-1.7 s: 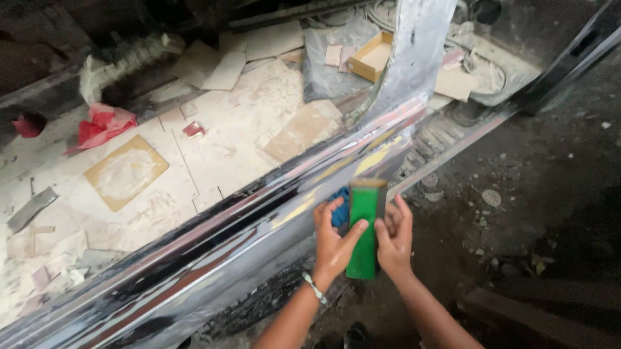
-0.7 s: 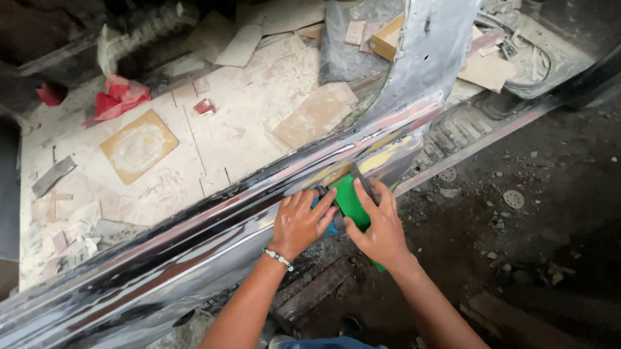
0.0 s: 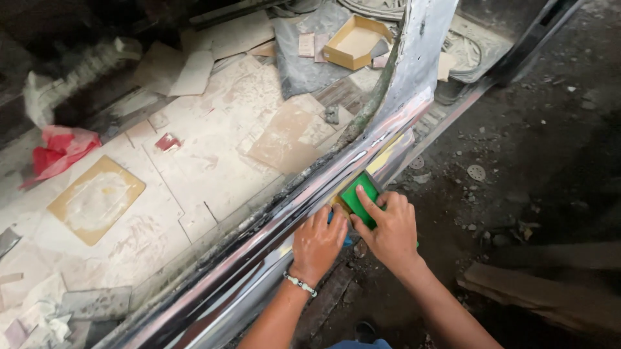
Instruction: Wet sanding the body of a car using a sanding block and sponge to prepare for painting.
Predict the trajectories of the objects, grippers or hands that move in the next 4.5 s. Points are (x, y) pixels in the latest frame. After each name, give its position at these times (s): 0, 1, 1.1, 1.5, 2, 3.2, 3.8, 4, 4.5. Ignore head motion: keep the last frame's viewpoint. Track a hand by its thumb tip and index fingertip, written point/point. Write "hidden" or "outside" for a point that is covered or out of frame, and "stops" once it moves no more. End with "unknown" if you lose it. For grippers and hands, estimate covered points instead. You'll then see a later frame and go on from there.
green sanding block wrapped in sandpaper: (374, 208) (386, 227) (387, 227) (385, 228) (370, 219) (361, 238) (384, 213) (352, 243) (389, 208)
blue sponge cloth: (335, 227) (340, 243) (342, 246) (342, 251) (300, 268) (291, 266) (291, 260) (293, 252) (297, 246)
left hand: (346, 221)/(338, 207) (349, 234)/(342, 230) (350, 237)/(342, 233) (352, 246)/(343, 232) (304, 266)/(309, 252) (295, 268)/(297, 257) (291, 257)/(297, 250) (293, 266)/(296, 249) (295, 254)/(299, 250)
right hand: (355, 221)/(359, 190) (354, 227)/(360, 198) (355, 228)/(362, 199) (352, 244)/(367, 203) (349, 223)/(352, 186) (322, 215)/(334, 194) (347, 189)/(363, 172) (314, 227)/(325, 202) (350, 186)/(364, 167)

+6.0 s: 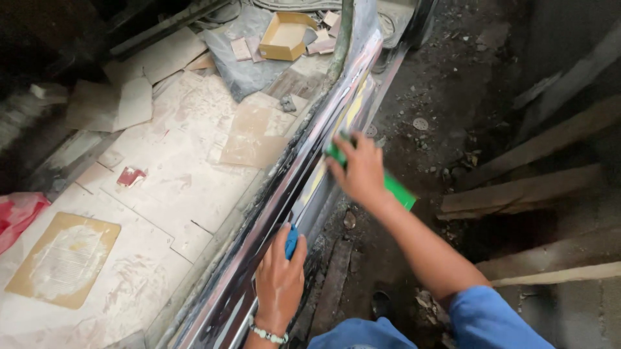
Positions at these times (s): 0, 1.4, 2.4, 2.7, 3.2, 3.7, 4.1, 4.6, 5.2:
green sanding block wrapped in sandpaper: (371, 174) (359, 164) (367, 158) (377, 142) (370, 152) (386, 115) (385, 106) (368, 127) (375, 128)
blue sponge cloth: (291, 243) (300, 214) (325, 177) (326, 182) (329, 176) (329, 176) (326, 173) stops
left hand: (296, 260)/(299, 238) (300, 232)/(308, 207) (321, 186)/(326, 172) (323, 187)/(328, 170) (328, 194)/(330, 170) (325, 189)/(329, 166) (321, 184)/(326, 166) (323, 177)/(328, 165) (325, 175)/(329, 162)
right hand: (329, 162)/(334, 138) (324, 160)/(330, 135) (332, 142)/(337, 116) (343, 126)/(351, 105) (332, 155)/(332, 127) (353, 100)/(361, 79) (359, 86)/(366, 70) (343, 115)/(352, 95) (350, 112)/(360, 93)

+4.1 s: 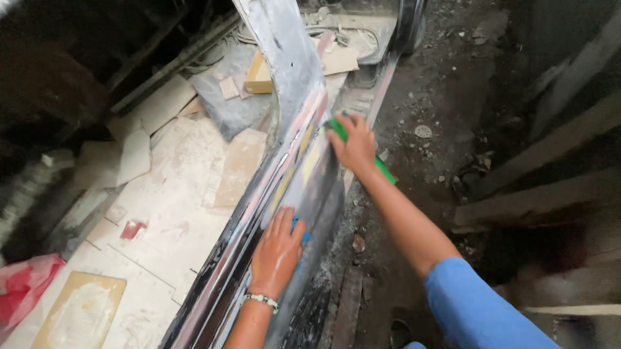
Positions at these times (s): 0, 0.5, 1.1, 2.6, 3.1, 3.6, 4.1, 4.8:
green sanding block wrapped in sandpaper: (360, 150) (342, 176) (350, 175) (383, 243) (379, 262) (393, 265) (392, 260) (341, 184)
blue sponge cloth: (299, 231) (301, 231) (300, 227) (348, 201) (302, 249) (328, 192) (344, 145) (302, 258)
left hand: (295, 242)/(297, 225) (295, 235)/(300, 223) (297, 233)/(300, 220) (344, 191)/(349, 189) (319, 246)/(316, 241) (325, 186)/(327, 185) (338, 147)/(342, 136) (294, 263)/(304, 222)
right hand: (330, 134)/(338, 116) (316, 166)/(323, 146) (323, 162)/(332, 142) (382, 200)/(368, 216) (371, 219)/(357, 237) (375, 221)/(365, 222) (385, 217)/(373, 219) (332, 159)/(342, 143)

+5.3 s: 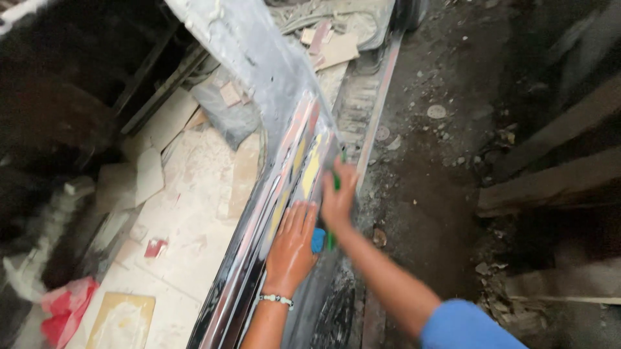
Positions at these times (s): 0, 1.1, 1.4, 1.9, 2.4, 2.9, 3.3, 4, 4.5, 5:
green sanding block wrapped in sandpaper: (333, 202) (344, 182) (350, 163) (336, 210) (345, 182) (345, 187) (341, 195) (335, 218) (333, 218) (341, 197)
blue sponge cloth: (315, 240) (325, 235) (324, 236) (326, 236) (324, 234) (325, 231) (327, 225) (324, 231) (323, 230) (290, 302)
left hand: (310, 249)/(312, 204) (332, 242)/(319, 201) (330, 242)/(318, 201) (333, 242)/(322, 200) (331, 238)/(319, 197) (332, 238)/(320, 194) (333, 231)/(322, 191) (331, 236)/(319, 195) (326, 232)/(320, 195) (285, 320)/(296, 268)
right hand: (326, 176)/(336, 160) (335, 154)/(344, 138) (342, 131)/(351, 115) (326, 181)/(335, 161) (345, 151)/(352, 141) (343, 157)/(353, 146) (339, 161)/(351, 147) (330, 189)/(341, 175) (327, 183)/(338, 168) (333, 166)/(346, 150)

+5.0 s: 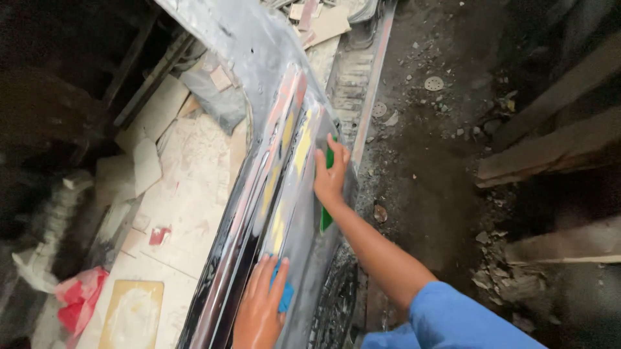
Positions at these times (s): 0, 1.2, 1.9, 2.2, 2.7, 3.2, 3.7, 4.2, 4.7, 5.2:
green sanding block wrapped in sandpaper: (328, 184) (326, 209) (329, 206) (327, 217) (333, 210) (322, 254) (327, 232) (327, 237) (323, 257) (328, 236)
blue sponge cloth: (282, 292) (293, 294) (306, 248) (308, 244) (307, 241) (306, 238) (309, 235) (309, 239) stops
left hand: (279, 310)/(286, 258) (299, 297)/(287, 257) (306, 252)/(301, 215) (313, 248)/(304, 211) (303, 254)/(308, 218) (300, 245)/(306, 211) (305, 250)/(307, 209) (302, 251)/(306, 213) (305, 241)/(308, 211) (310, 244)/(309, 214)
right hand: (317, 154)/(329, 136) (319, 175)/(328, 160) (322, 178)/(331, 164) (320, 185)/(330, 170) (328, 174)/(337, 163) (315, 212)/(326, 196) (324, 199)/(333, 187) (324, 201)/(334, 190) (318, 219)/(328, 204) (320, 204)/(330, 188)

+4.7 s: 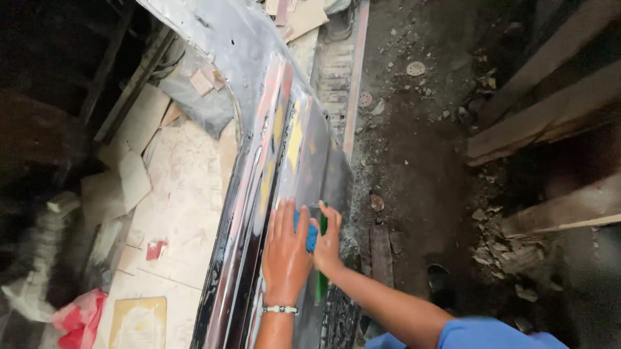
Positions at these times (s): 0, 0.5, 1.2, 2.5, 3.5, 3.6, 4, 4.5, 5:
green sanding block wrapped in sandpaper: (321, 252) (324, 230) (324, 268) (333, 202) (314, 233) (325, 186) (318, 197) (326, 152) (329, 162)
blue sponge cloth: (307, 233) (308, 236) (310, 236) (303, 267) (295, 279) (298, 274) (301, 241) (304, 243) (306, 242)
left hand: (301, 237)/(301, 206) (307, 240)/(303, 208) (312, 242)/(304, 206) (299, 279)/(298, 237) (302, 281)/(288, 252) (305, 275)/(292, 249) (310, 248)/(296, 226) stops
right hand: (314, 214)/(322, 198) (315, 199)/(323, 182) (315, 230)/(323, 212) (324, 178)/(333, 165) (298, 219)/(305, 199) (313, 153)/(321, 136) (303, 168)/(311, 148) (315, 125)/(323, 111) (321, 127)/(330, 112)

